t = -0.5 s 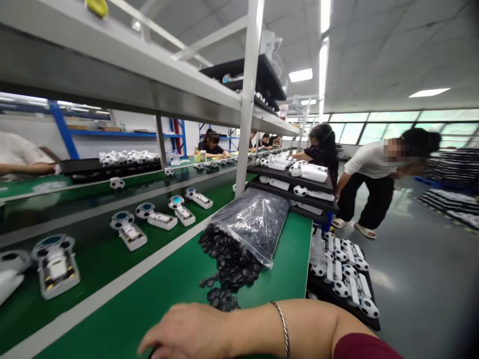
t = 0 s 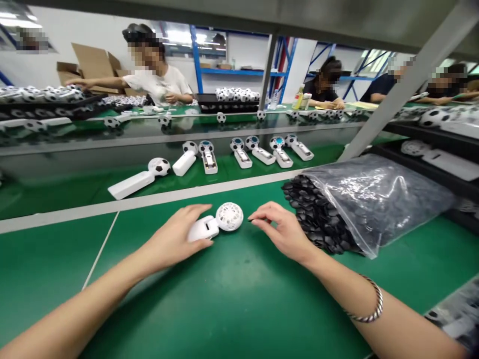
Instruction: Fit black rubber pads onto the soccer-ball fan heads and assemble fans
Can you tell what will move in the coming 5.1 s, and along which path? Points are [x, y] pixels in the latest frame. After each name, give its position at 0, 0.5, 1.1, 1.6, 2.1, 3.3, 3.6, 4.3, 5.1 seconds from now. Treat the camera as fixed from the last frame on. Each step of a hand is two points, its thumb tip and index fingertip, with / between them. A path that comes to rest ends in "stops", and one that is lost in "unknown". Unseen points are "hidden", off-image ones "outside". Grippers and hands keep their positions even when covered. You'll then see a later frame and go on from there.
soccer-ball handheld fan: [216, 222] [237, 222] [250, 218] [245, 216] [239, 213] [246, 211] [248, 210] [245, 217] [236, 213]
left hand: [210, 239]/[212, 208] [246, 244]/[246, 208] [244, 240]/[246, 212] [222, 227]/[247, 216] [245, 245]/[247, 210] [245, 241]/[245, 209] [243, 242]/[247, 209] [244, 251]/[254, 221] [243, 241]/[250, 216]
right hand: [257, 222]/[251, 222] [245, 238]/[247, 238] [249, 227]/[248, 213] [276, 218]/[279, 218] [257, 231]/[253, 230] [276, 203]/[278, 197] [292, 206]/[290, 204] [265, 220]/[254, 213] [248, 234]/[244, 235]

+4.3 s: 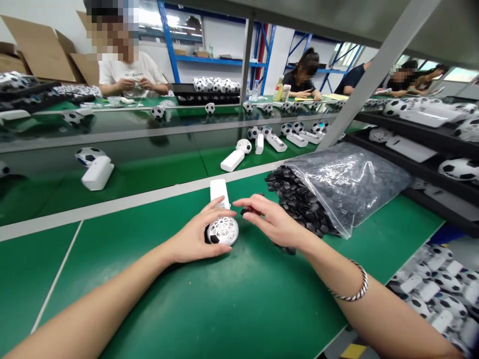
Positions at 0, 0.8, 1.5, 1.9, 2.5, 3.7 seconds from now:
left hand: [228, 248]/[237, 216] [226, 238]/[233, 211] [228, 237]/[231, 212] [223, 236]/[228, 211] [217, 239]/[229, 213] [224, 235]/[227, 213]
right hand: [247, 214]/[236, 208] [231, 230]/[227, 232] [252, 201]/[253, 197] [262, 196]/[257, 196] [233, 232]/[221, 239] [226, 227]/[233, 225]

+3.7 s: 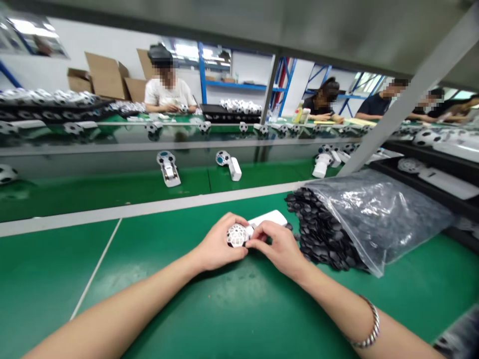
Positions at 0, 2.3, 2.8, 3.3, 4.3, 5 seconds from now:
soccer-ball handheld fan: [251, 229] [174, 179] [148, 184] [185, 186] [249, 225] [255, 214]
soccer-ball handheld fan: hidden [67, 179] [67, 179] [67, 179] [160, 174] [211, 201]
left hand: [245, 250]/[249, 228] [183, 185]/[176, 179] [150, 178]/[155, 182] [193, 192]/[190, 182] [161, 177]/[166, 179] [209, 206]/[215, 207]

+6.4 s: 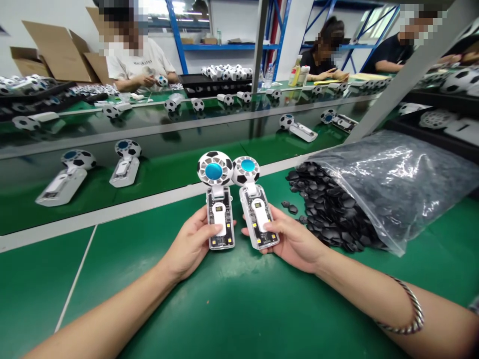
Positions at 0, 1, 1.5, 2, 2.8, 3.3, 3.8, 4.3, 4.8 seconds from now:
soccer-ball handheld fan: [254, 202] [259, 207] [257, 208] [258, 208] [261, 130] [261, 107] [283, 120] stops
soccer-ball handheld fan: [219, 201] [223, 203] [222, 203] [222, 203] [72, 158] [84, 161] [97, 164] [109, 167] [109, 167]
soccer-ball handheld fan: [66, 177] [66, 177] [66, 177] [66, 177] [66, 177] [66, 177] [203, 135] [200, 135] [182, 234]
soccer-ball handheld fan: [126, 164] [126, 164] [126, 164] [126, 164] [126, 164] [126, 164] [237, 122] [277, 146] [276, 215]
left hand: [225, 224]/[226, 206] [228, 228]/[229, 207] [228, 227]/[229, 206] [228, 225]/[228, 208] [95, 168]/[96, 167] unknown
right hand: [263, 226]/[252, 203] [264, 223]/[252, 212] [264, 223]/[252, 213] [263, 221]/[252, 214] [271, 137]/[267, 142] [246, 136]/[245, 126] [229, 152]/[234, 143] [275, 168]/[259, 176] [266, 231]/[260, 212]

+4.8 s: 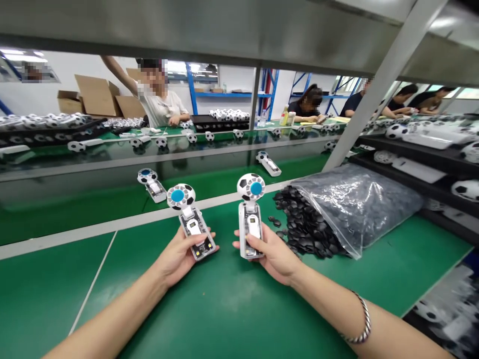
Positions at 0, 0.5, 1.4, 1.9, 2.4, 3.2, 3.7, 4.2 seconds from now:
soccer-ball handheld fan: [192, 221] [204, 220] [210, 222] stops
left hand: [208, 236]/[203, 222] [211, 239]/[211, 222] [211, 242]/[215, 224] [213, 245]/[217, 227] [212, 245]/[217, 227] [213, 240]/[215, 226] [212, 237]/[213, 224] [208, 235]/[212, 224]
right hand: [247, 233]/[245, 221] [253, 231]/[248, 217] [253, 233]/[246, 219] [252, 235]/[244, 226] [250, 236]/[243, 227] [255, 248]/[255, 217] [252, 248]/[255, 216] [254, 245]/[250, 221]

